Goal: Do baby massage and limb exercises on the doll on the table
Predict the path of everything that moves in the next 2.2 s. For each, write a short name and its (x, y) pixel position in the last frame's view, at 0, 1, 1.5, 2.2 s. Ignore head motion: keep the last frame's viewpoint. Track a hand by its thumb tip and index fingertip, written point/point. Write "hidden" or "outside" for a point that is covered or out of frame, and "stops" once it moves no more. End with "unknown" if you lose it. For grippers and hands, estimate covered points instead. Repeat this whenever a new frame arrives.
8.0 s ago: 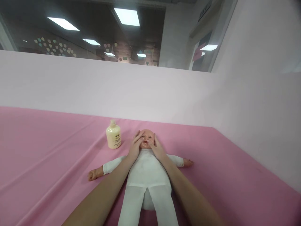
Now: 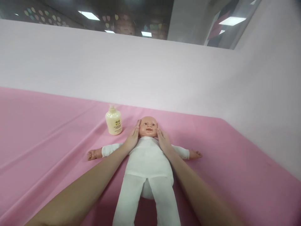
left hand: (139, 125)/(140, 120) (148, 131)/(140, 119) (142, 126)/(140, 119) (150, 134)/(141, 119)

